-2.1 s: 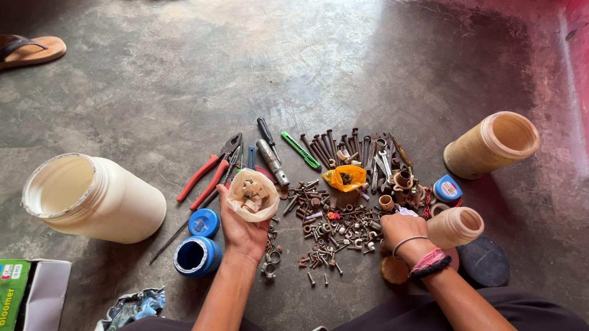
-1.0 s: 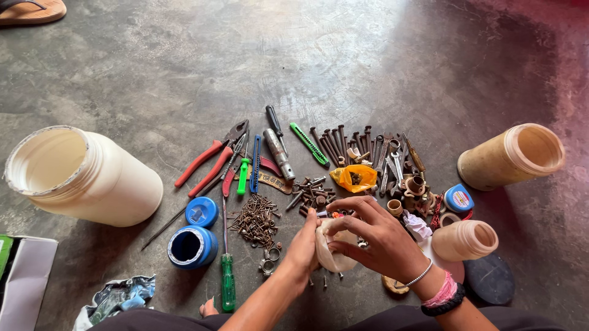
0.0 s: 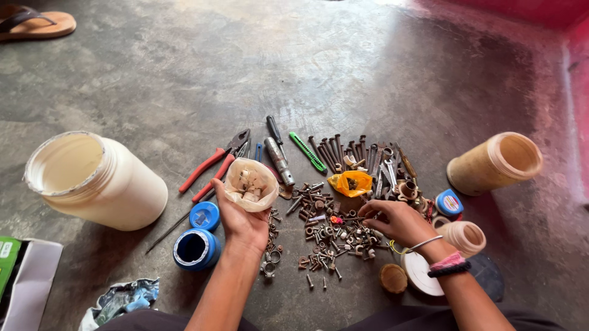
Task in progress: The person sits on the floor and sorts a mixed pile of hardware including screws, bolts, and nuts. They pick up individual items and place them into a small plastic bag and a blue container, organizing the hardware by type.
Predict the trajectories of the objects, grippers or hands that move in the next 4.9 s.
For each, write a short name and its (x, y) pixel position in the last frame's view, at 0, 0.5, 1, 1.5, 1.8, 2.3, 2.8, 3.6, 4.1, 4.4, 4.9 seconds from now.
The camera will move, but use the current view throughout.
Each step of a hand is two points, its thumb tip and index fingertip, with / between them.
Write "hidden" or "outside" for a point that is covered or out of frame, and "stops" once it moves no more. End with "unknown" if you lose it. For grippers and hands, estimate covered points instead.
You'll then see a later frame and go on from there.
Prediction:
small translucent white plastic bag: (250, 185) (263, 195) (274, 203) (278, 202) (276, 199) (277, 199) (280, 201) (284, 200) (286, 201) (286, 204) (314, 211)
left hand: (212, 183)/(243, 165) (223, 192)/(253, 176) (236, 192)/(271, 181) (245, 187)/(276, 182) (244, 184)/(274, 178) (243, 185)/(276, 181) (244, 186)/(278, 181) (248, 185)/(282, 181) (251, 186)/(285, 182) (252, 187)/(286, 184) (288, 188)/(303, 194)
right hand: (366, 224)/(363, 215) (326, 289)/(326, 280) outside (348, 273)/(335, 263) (368, 236)/(365, 221) (374, 236)/(371, 233) (355, 251)/(356, 245) (348, 229)/(357, 224) (354, 238)/(360, 231) (353, 235)/(359, 232) (330, 210)/(335, 205)

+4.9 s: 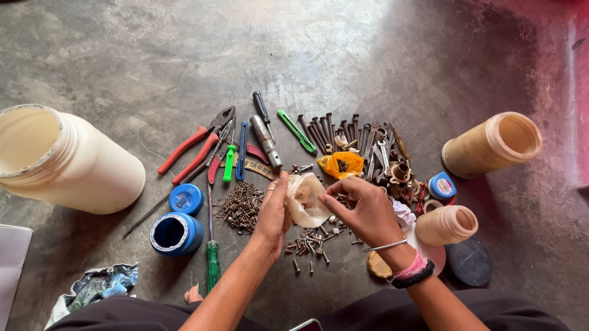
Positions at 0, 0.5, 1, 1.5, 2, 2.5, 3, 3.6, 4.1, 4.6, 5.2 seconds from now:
left hand: (281, 175)/(297, 181) (279, 175)/(295, 181) (284, 177)/(299, 185) (273, 176)/(299, 181) (275, 179)/(302, 185) (286, 181)/(306, 188) (282, 178)/(301, 183) (286, 179)/(310, 187) stops
right hand: (324, 199)/(330, 194) (394, 159)/(397, 158) (341, 194)/(339, 190) (396, 160)/(394, 154) (380, 176)/(369, 144) (325, 201)/(328, 193) (408, 167)/(414, 149) (320, 224)/(319, 211) (356, 180)/(361, 175) (324, 221)/(319, 208) (321, 210)/(323, 196)

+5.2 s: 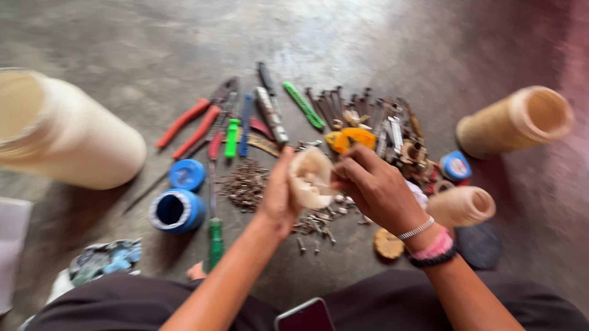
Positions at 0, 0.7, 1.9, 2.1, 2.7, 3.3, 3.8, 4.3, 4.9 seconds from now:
small translucent white plastic bag: (311, 178) (307, 178) (313, 180) (310, 182) (309, 191) (316, 184) (316, 183) (314, 183) (312, 180)
small white cable clip: (369, 217) (369, 217) (370, 219) (365, 172) hidden hidden hidden hidden hidden
left hand: (286, 148)/(320, 159) (280, 148)/(307, 152) (285, 152)/(309, 154) (285, 152)/(311, 155) (293, 160)/(316, 165) (294, 159)/(313, 168) (291, 161)/(308, 160) (286, 162)/(306, 162) (283, 157)/(308, 163)
right hand: (333, 184)/(336, 169) (445, 143)/(458, 120) (367, 218)/(386, 218) (361, 180)/(373, 182) (326, 208)/(313, 190) (330, 202)/(322, 171) (341, 167)/(349, 141) (400, 165)/(398, 156) (413, 181)/(412, 177)

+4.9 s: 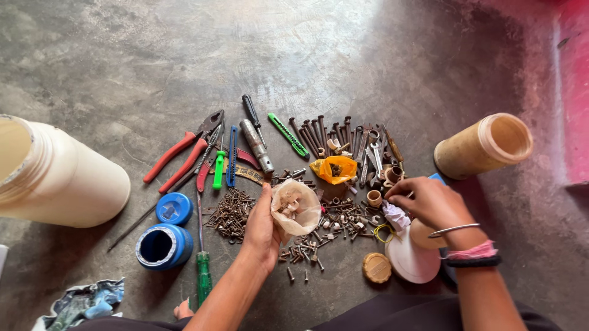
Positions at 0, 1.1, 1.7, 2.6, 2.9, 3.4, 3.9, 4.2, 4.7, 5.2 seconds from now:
small translucent white plastic bag: (295, 207) (291, 193) (291, 202) (304, 214) (309, 217) (303, 210) (304, 211) (302, 214) (302, 214) (307, 216)
short metal sleeve: hidden hidden (354, 182) (354, 195) (340, 202) (293, 203) (293, 204) (291, 207) (291, 207) (297, 209)
left hand: (265, 186)/(291, 190) (252, 175)/(285, 175) (255, 178)/(289, 182) (267, 193)/(299, 192) (272, 191)/(306, 195) (267, 190)/(297, 194) (270, 189)/(300, 195) (267, 185)/(300, 193) (267, 191)/(300, 194) (272, 194)/(304, 198)
right hand: (393, 200)/(392, 197) (367, 200)/(371, 195) (357, 184)/(357, 172) (364, 206)/(356, 192) (348, 211)/(342, 188) (369, 234)/(375, 220) (363, 232)/(363, 226) (360, 214)/(354, 200) (338, 210)/(334, 197) (336, 211)/(336, 199)

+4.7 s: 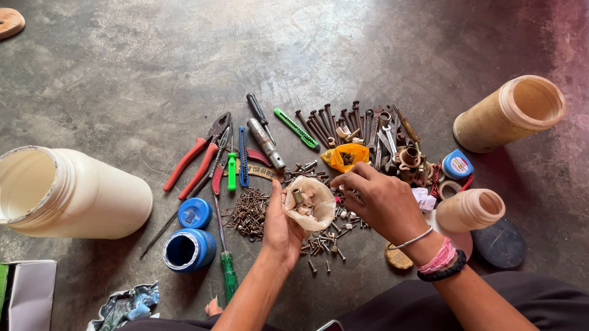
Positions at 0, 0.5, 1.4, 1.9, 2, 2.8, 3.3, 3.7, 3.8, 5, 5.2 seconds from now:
right hand: (343, 196)/(337, 184) (337, 198)/(336, 186) (360, 214)/(361, 201) (371, 185)/(366, 182) (359, 199)/(358, 193) (346, 183)/(351, 171) (353, 193)/(332, 163) (390, 162)/(387, 153) (384, 170)/(383, 160) (354, 200)/(356, 184) (361, 204)/(361, 186)

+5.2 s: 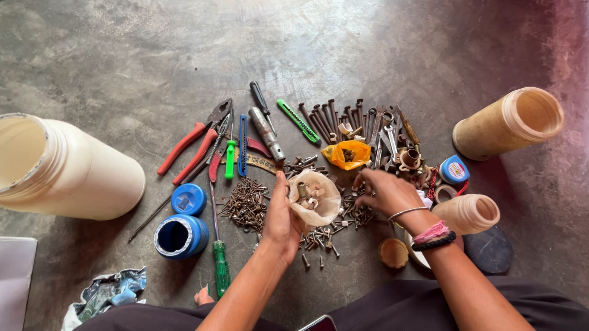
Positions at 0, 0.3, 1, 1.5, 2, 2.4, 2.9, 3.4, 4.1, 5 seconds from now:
right hand: (358, 204)/(360, 186) (357, 192)/(359, 185) (354, 188)/(349, 172) (370, 212)/(386, 204) (363, 204)/(382, 200) (360, 199)/(373, 196) (411, 171)/(404, 162) (373, 208)/(370, 203) (371, 189)/(379, 188) (379, 174)/(374, 167)

